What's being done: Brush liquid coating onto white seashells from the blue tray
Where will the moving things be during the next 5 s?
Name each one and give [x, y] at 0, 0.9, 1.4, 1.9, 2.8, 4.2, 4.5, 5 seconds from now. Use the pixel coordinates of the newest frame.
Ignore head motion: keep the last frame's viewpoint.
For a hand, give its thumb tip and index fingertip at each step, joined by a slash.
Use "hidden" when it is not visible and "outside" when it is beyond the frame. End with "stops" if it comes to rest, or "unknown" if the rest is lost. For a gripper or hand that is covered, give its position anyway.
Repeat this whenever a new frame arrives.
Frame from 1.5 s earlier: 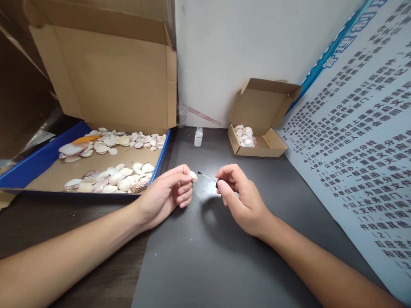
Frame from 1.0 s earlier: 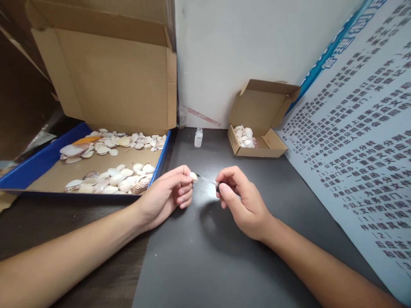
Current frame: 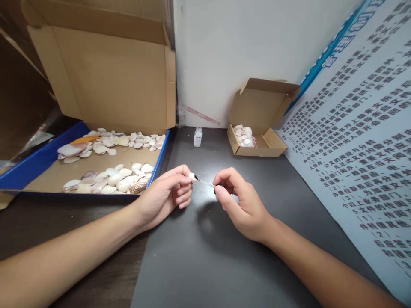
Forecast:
applicator brush with black cap: [215, 187] [215, 189] [213, 192] [213, 194] [211, 195] [217, 189] [213, 196] [219, 192]
left hand: [194, 180]/[186, 183] [193, 181]/[187, 182] [194, 180]/[190, 183] [194, 180]/[191, 183] [192, 182]/[190, 182] [196, 184]/[194, 185] stops
right hand: [216, 189]/[216, 190] [216, 190]/[216, 191] [217, 193]/[212, 195] [216, 191]/[212, 202] [216, 194]/[211, 206] [221, 185]/[215, 200] [218, 194]/[211, 208] [223, 192]/[216, 197]

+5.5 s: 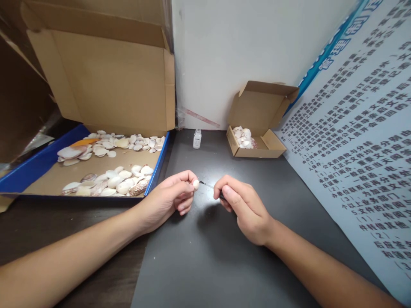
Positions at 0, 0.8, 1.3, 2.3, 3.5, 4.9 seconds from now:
applicator brush with black cap: [219, 192] [217, 195] [218, 194] [217, 198] [216, 196] [212, 205]
right hand: [223, 188]/[217, 204] [220, 192]/[216, 210] [222, 190]/[219, 207] [222, 196]/[218, 211] [217, 195]/[219, 212] [214, 209]/[219, 226]

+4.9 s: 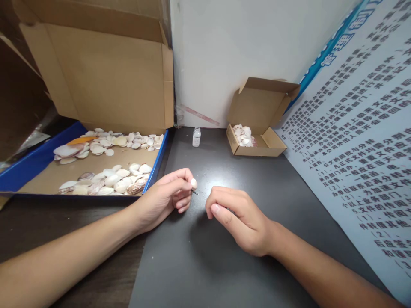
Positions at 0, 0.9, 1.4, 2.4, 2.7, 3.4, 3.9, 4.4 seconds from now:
applicator brush with black cap: [211, 204] [212, 194] [211, 197] [211, 196] [211, 196] [213, 195] [213, 197] [216, 190]
right hand: [213, 208]/[217, 225] [211, 195]/[218, 212] [209, 199]/[216, 215] [209, 198]/[218, 214] [208, 197]/[216, 213] [213, 197]/[220, 216] [214, 201]/[222, 218] [215, 192]/[226, 209]

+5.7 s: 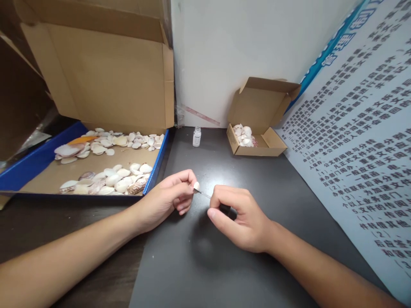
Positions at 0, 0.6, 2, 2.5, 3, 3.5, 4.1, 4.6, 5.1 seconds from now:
applicator brush with black cap: [216, 202] [216, 202] [218, 199] [218, 197] [219, 197] [220, 196] [220, 195] [220, 191] [220, 201]
right hand: [210, 211]/[221, 222] [208, 211]/[220, 222] [212, 208]/[224, 220] [209, 204]/[221, 215] [212, 205]/[225, 217] [213, 204]/[225, 215] [214, 201]/[226, 213] [213, 197]/[224, 208] [215, 211]/[227, 220]

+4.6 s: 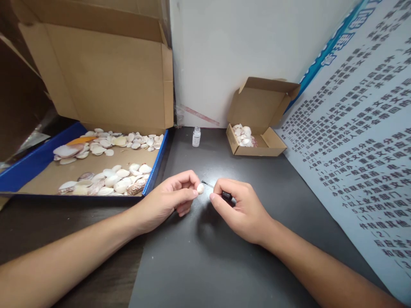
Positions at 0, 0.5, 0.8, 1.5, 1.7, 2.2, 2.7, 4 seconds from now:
applicator brush with black cap: [220, 192] [220, 201] [220, 201] [221, 199] [220, 204] [223, 198] [222, 197] [221, 204]
right hand: [213, 197]/[224, 208] [215, 212]/[227, 221] [217, 212]/[231, 223] [215, 209]/[229, 220] [214, 214]/[230, 223] [216, 201]/[233, 217] [214, 201]/[230, 215] [215, 210]/[232, 224]

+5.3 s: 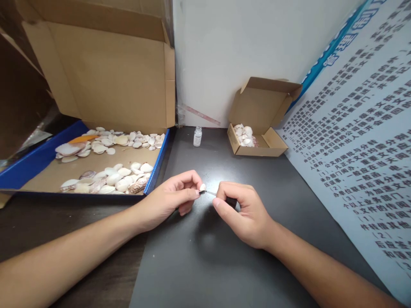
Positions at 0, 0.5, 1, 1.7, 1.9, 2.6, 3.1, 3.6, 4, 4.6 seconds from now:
small white seashell: [202, 188] [203, 189] [199, 190] [197, 189] [197, 188] [195, 191] [194, 194] stops
applicator brush with black cap: [222, 198] [223, 192] [221, 199] [220, 200] [222, 201] [216, 201] [217, 201] [219, 202] [218, 206] [218, 202]
left hand: [204, 192]/[199, 192] [204, 192]/[200, 195] [202, 191]/[196, 194] [198, 187]/[194, 194] [199, 187]/[194, 193] [197, 190]/[193, 193] [198, 190]/[191, 195] [198, 194]/[191, 197] stops
right hand: [215, 201]/[231, 215] [216, 193]/[229, 207] [213, 202]/[227, 215] [211, 202]/[227, 215] [215, 205]/[230, 218] [210, 210]/[222, 220] [210, 211]/[223, 222] [213, 208]/[229, 224] [213, 210]/[234, 224] [209, 204]/[231, 216]

